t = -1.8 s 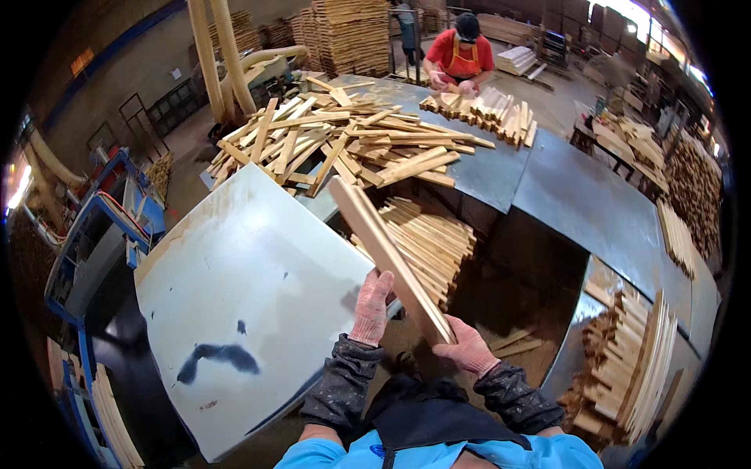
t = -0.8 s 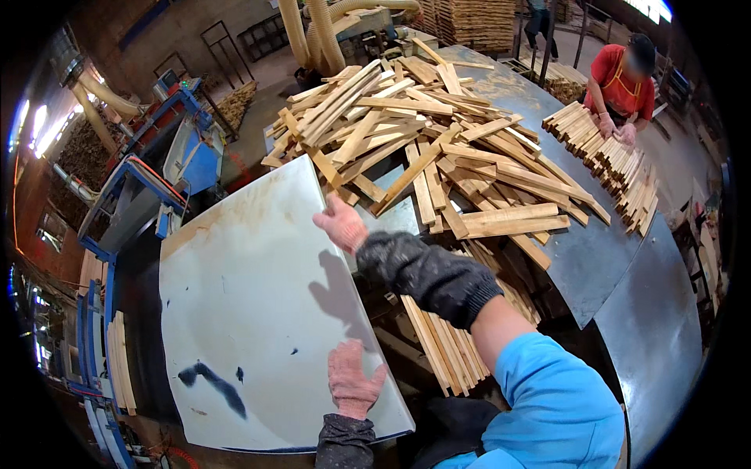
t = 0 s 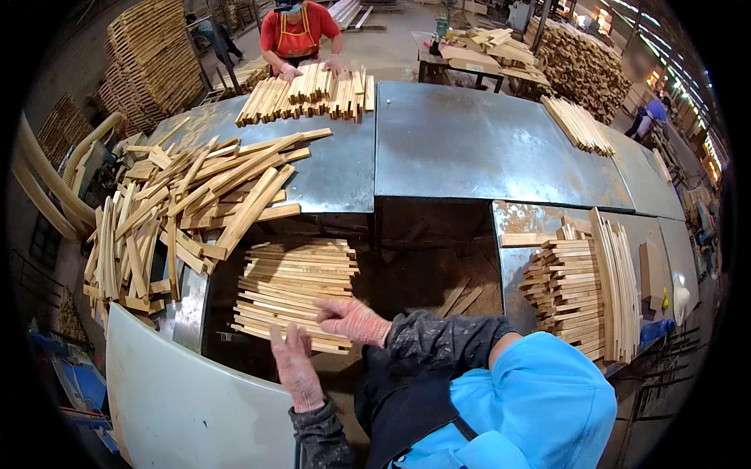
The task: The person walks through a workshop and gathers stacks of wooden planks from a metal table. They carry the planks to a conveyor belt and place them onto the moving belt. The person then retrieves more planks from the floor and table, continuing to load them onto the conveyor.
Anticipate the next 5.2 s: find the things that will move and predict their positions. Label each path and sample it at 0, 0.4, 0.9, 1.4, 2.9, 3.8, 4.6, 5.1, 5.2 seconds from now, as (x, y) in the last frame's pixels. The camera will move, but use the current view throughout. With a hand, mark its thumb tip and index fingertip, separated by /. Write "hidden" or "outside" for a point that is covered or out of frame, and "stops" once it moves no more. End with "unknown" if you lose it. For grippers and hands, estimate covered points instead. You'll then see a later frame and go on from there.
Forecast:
left hand: (271, 349)/(272, 326) (316, 293)/(334, 260) (417, 194)/(412, 197) (431, 174)/(429, 185) (387, 179)/(389, 187) (367, 108)/(355, 105) (325, 119)/(306, 125) (327, 117)/(311, 123) (331, 119)/(318, 124)
right hand: (321, 326)/(313, 305) (381, 276)/(378, 244) (429, 220)/(422, 191) (436, 201)/(429, 182) (416, 191)/(414, 192) (421, 145)/(419, 153) (386, 118)/(388, 117) (371, 114)/(375, 109) (375, 112)/(380, 108)

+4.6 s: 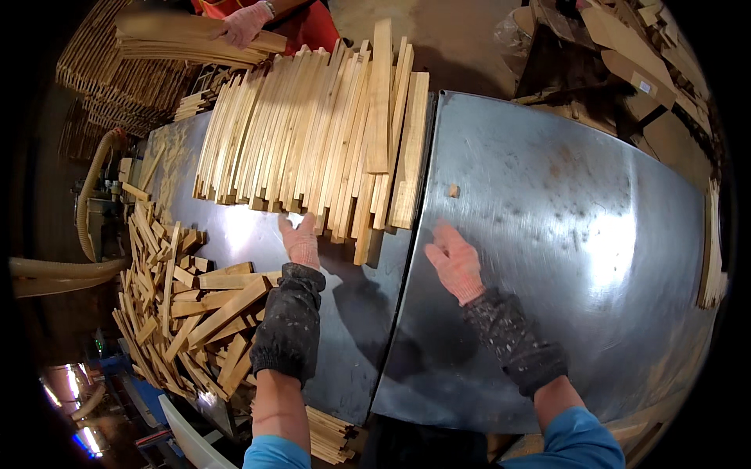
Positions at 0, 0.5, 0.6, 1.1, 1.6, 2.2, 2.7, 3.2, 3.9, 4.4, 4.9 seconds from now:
large stack of wooden planks: (358, 147) (358, 147) (364, 149) (368, 148) (409, 183) (442, 344) (439, 378) (433, 379) (436, 371) (435, 384) (442, 392)
left hand: (310, 215)/(285, 214) (315, 209)/(292, 207) (323, 217)/(304, 213) (322, 199)/(314, 182) (371, 260)/(354, 233) (400, 408)/(381, 383) (401, 425)/(381, 399) (401, 401)/(386, 381) (404, 255)/(385, 254) (391, 257)/(381, 255) (410, 361)/(396, 329)
right hand: (431, 249)/(442, 225) (403, 220)/(417, 194) (412, 213)/(428, 190) (419, 220)/(430, 213) (463, 282)/(470, 269) (468, 424)/(484, 408) (469, 436)/(485, 418) (461, 402)/(479, 385) (448, 439)/(472, 418) (444, 435)/(458, 420) (441, 438)/(454, 420)

